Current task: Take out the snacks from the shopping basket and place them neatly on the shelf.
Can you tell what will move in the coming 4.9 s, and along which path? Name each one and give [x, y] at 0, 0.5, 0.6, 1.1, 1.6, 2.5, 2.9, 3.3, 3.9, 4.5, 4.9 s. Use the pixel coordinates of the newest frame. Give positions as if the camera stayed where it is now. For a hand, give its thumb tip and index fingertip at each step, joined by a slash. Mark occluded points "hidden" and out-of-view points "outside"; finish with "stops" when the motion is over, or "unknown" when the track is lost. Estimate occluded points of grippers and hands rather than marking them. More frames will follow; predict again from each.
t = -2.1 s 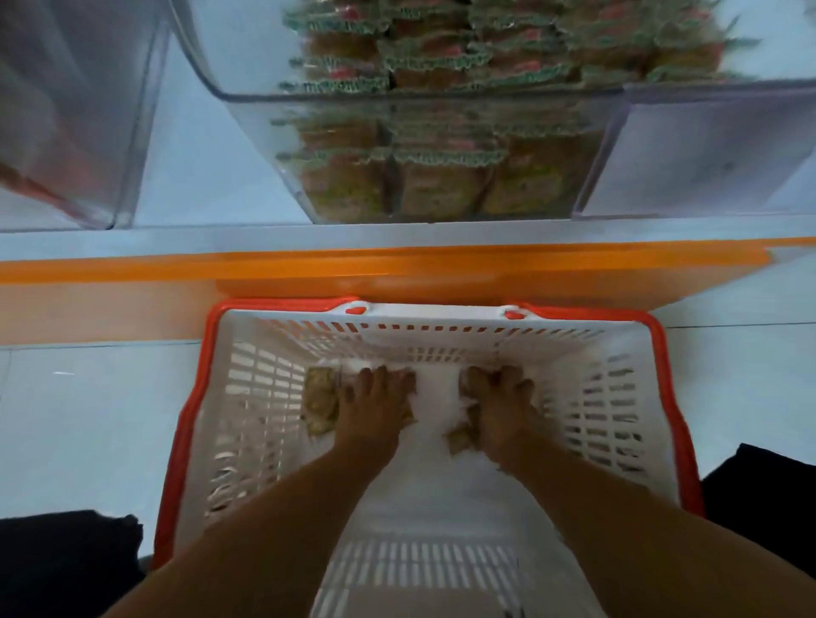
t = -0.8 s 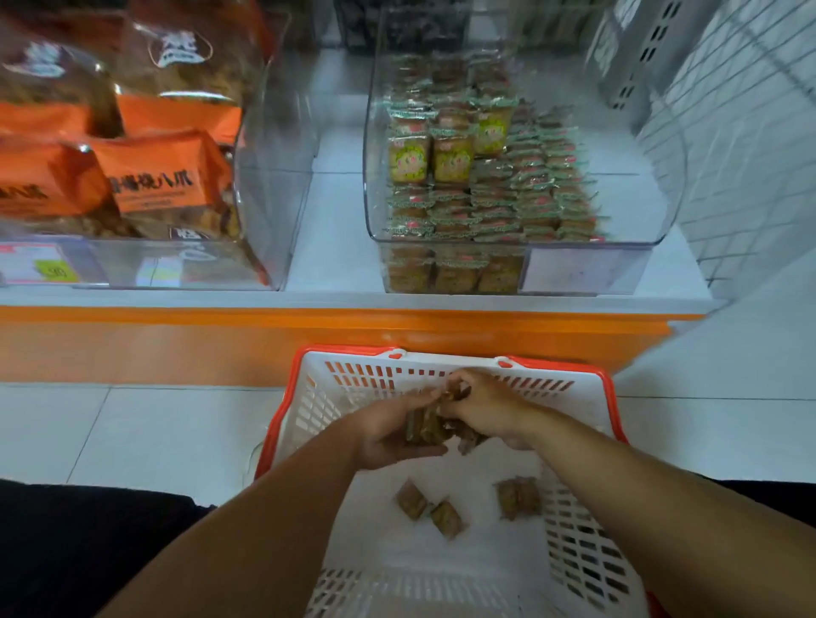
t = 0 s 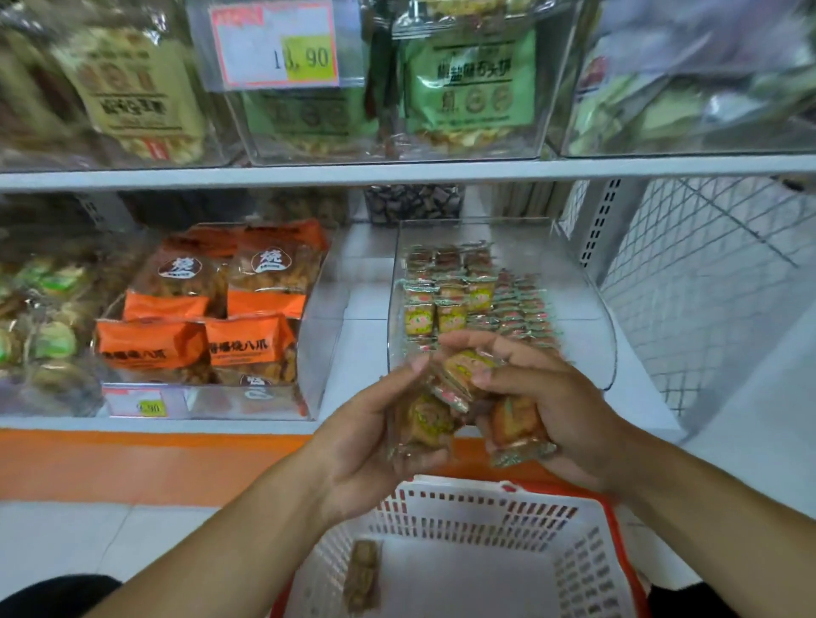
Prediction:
bunch of small wrapped snacks: [427, 418] [428, 396] [431, 398] [418, 378] [425, 378] [411, 359] [426, 383] [430, 381] [446, 369] [453, 364] [450, 361]
bunch of small wrapped snacks: [495, 401] [499, 380] [500, 378] [510, 387] [480, 363] [498, 375] [489, 409] [496, 362] [505, 306] [489, 307] [487, 310]
left hand: [437, 366]/[467, 374] [440, 354]/[453, 343] [444, 365]/[454, 347] [457, 377]/[442, 348] [430, 340]/[453, 344] [424, 345]/[432, 331] [456, 384]/[456, 348] [425, 334]/[456, 318] [443, 324]/[455, 304] [448, 315]/[458, 310] [445, 307]/[457, 311]
right hand: [468, 378]/[439, 343] [482, 394]/[473, 339] [481, 384]/[468, 343] [487, 362]/[465, 348] [492, 372]/[467, 331] [489, 372]/[475, 342] [479, 415]/[464, 371] [494, 365]/[470, 351] [495, 323]/[500, 290] [485, 324]/[482, 274] [475, 323]/[487, 275]

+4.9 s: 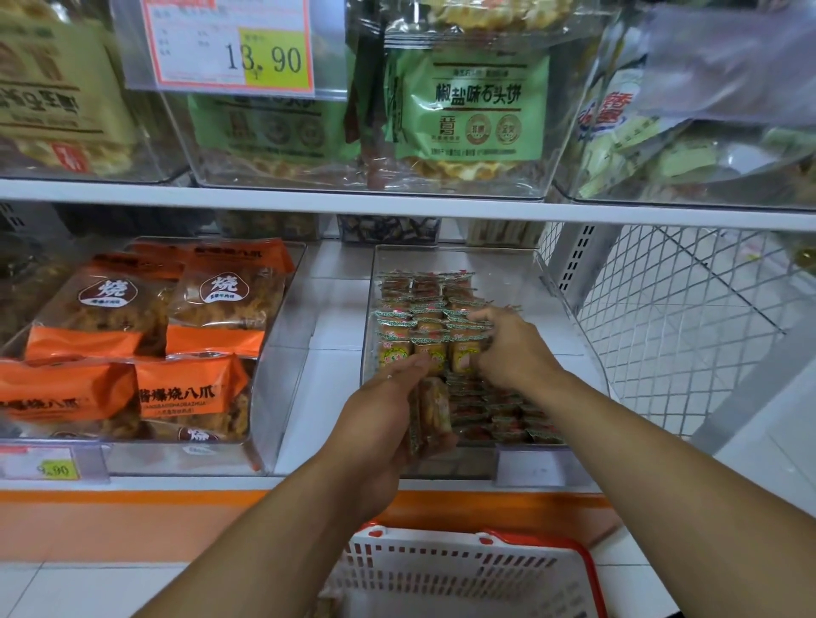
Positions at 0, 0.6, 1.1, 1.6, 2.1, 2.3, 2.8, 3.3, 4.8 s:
bunch of small wrapped snacks: [431, 414] [454, 429] [411, 407] [417, 413] [443, 455] [439, 466] [452, 436] [440, 455] [413, 410]
left hand: [427, 352]/[440, 355] [470, 404]/[478, 372] [412, 394]/[430, 353] [412, 388]/[437, 360] [433, 374]/[474, 425] [421, 376]/[481, 444] [428, 486]/[480, 421] [420, 480]/[460, 435] [378, 366]/[459, 376]
right hand: [456, 362]/[468, 309] [473, 338]/[454, 321] [480, 382]/[492, 327] [447, 419]/[436, 355] [463, 463]/[426, 402] [460, 481]/[427, 437] [502, 447]/[463, 418] [471, 496]/[427, 428] [416, 440]/[417, 363]

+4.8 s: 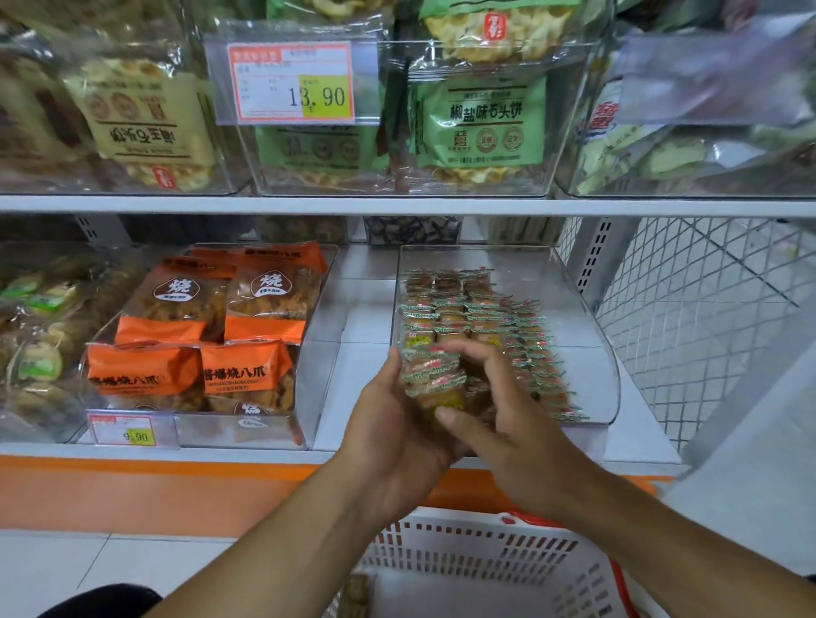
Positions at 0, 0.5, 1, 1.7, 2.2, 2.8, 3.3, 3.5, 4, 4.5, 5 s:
bunch of small wrapped snacks: [436, 382] [480, 363] [516, 296] [507, 296] stops
bunch of small wrapped snacks: [356, 596] [356, 596] [356, 596] [356, 596] [356, 596] [356, 596] [356, 596] [411, 531] [393, 536] [391, 566] [390, 604]
bunch of small wrapped snacks: hidden hidden hidden hidden outside outside outside outside outside outside [436, 599]
left hand: [405, 347]/[476, 356] [445, 342]/[482, 342] [491, 376]/[484, 345] [492, 376]/[481, 344] [488, 478]/[464, 491] outside outside outside/[381, 616] outside/[374, 587] outside [418, 574]/[425, 565]
right hand: [439, 406]/[438, 340] [468, 391]/[459, 319] [512, 304]/[509, 272] [511, 302]/[518, 263] [518, 416]/[503, 428] outside outside outside outside outside [420, 606]/[418, 578]

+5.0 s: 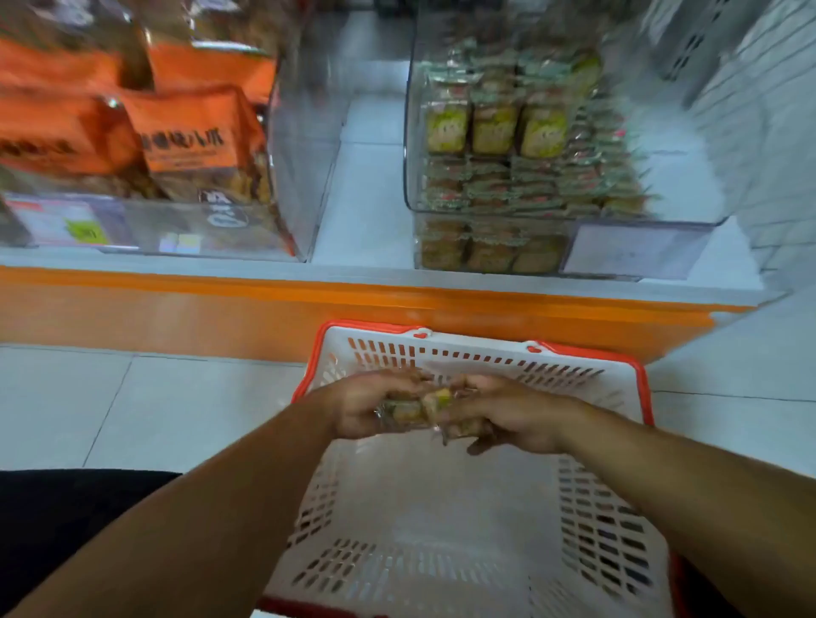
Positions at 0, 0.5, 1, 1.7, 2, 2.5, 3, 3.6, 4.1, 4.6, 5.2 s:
bunch of small wrapped snacks: [403, 412] [429, 277] [466, 253] [451, 228] [448, 240] [444, 218] [467, 221] [501, 222] [482, 182] [462, 187] [490, 220]
bunch of small wrapped snacks: [454, 413] [619, 210] [627, 150] [646, 92] [575, 182] [613, 129] [613, 141] [590, 102] [600, 82] [618, 47] [618, 47]
left hand: [432, 392]/[439, 385] [506, 234]/[532, 230] [573, 175]/[558, 193] [529, 161]/[514, 182] [542, 165]/[536, 174] [509, 122]/[533, 127] [551, 125]/[540, 150] [582, 114]/[571, 134] [507, 20]/[528, 104] [441, 59]/[500, 105] [500, 101]/[538, 100]
right hand: [433, 419]/[431, 396] [545, 196]/[519, 182] [583, 93]/[540, 152] [628, 152]/[608, 81] [567, 216]/[545, 144] [633, 155]/[565, 130] [608, 184]/[565, 116] [597, 93]/[627, 36] outside/[576, 4] [579, 112]/[559, 64] [530, 183]/[507, 150]

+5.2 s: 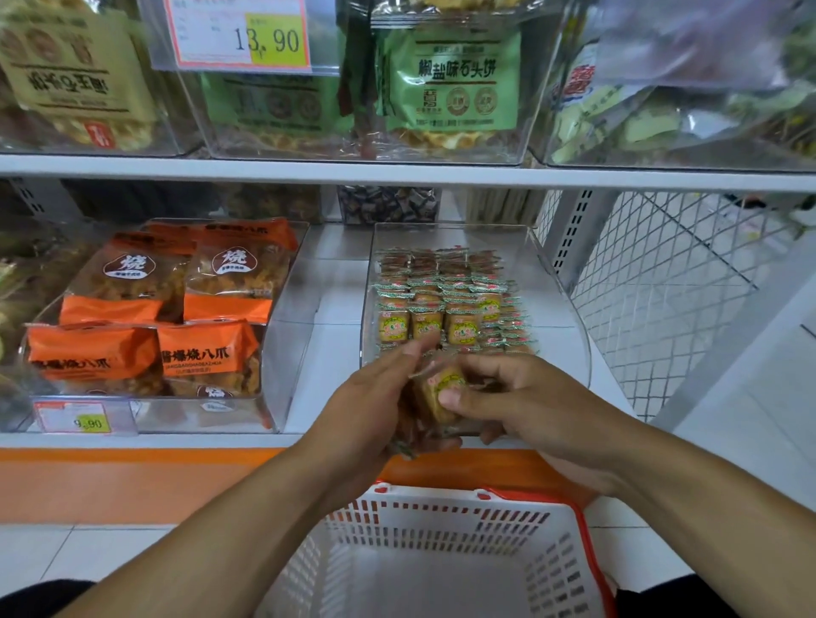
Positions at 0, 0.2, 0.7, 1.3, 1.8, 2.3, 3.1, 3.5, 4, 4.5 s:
bunch of small wrapped snacks: [427, 398] [417, 386] [410, 379] [403, 402] [412, 345] [444, 412] [438, 344] [444, 349] [486, 367] [503, 327]
left hand: [418, 342]/[444, 333] [398, 342]/[432, 342] [416, 351]/[420, 314] [426, 344]/[456, 373] [414, 348]/[409, 334] [433, 377]/[430, 401] [402, 346]/[389, 307] [412, 347]/[426, 321] [452, 343]/[477, 345] [449, 355]/[469, 323]
right hand: [439, 395]/[426, 368] [465, 379]/[451, 350] [467, 386]/[439, 360] [445, 406]/[423, 336] [462, 362]/[434, 339] [458, 431]/[420, 361] [495, 378]/[457, 341] [479, 376]/[446, 352] [494, 389]/[462, 317] [496, 344]/[501, 293]

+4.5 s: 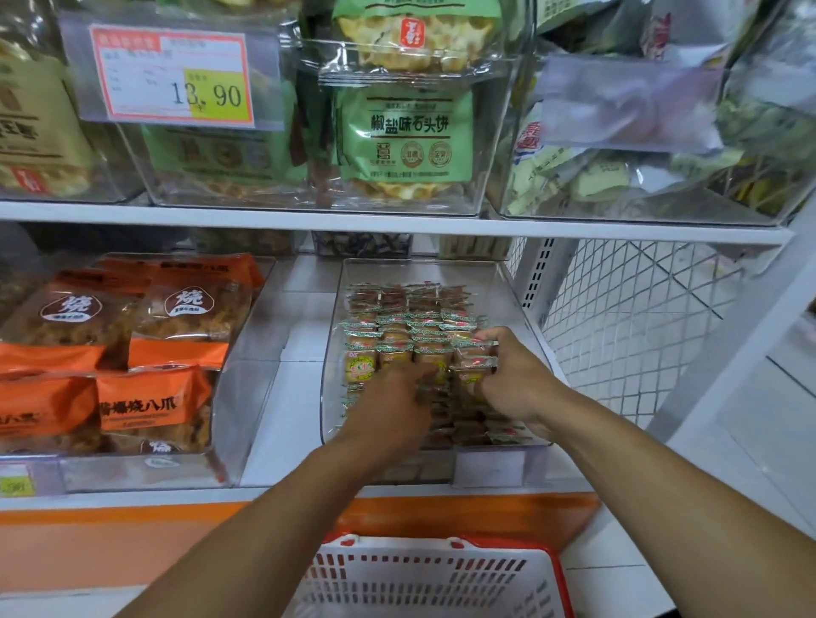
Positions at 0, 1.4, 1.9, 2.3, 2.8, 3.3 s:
bunch of small wrapped snacks: [473, 367] [465, 372] [430, 371] [364, 370] [389, 370] [392, 372]
left hand: [418, 397]/[438, 363] [417, 399]/[424, 376] [380, 391]/[389, 353] [374, 432]/[367, 365] [437, 426]/[380, 384] [442, 418]/[381, 355]
right hand: [465, 385]/[470, 332] [467, 394]/[460, 365] [427, 390]/[424, 360] [367, 374]/[363, 344] [407, 369]/[394, 360] [400, 360]/[396, 350]

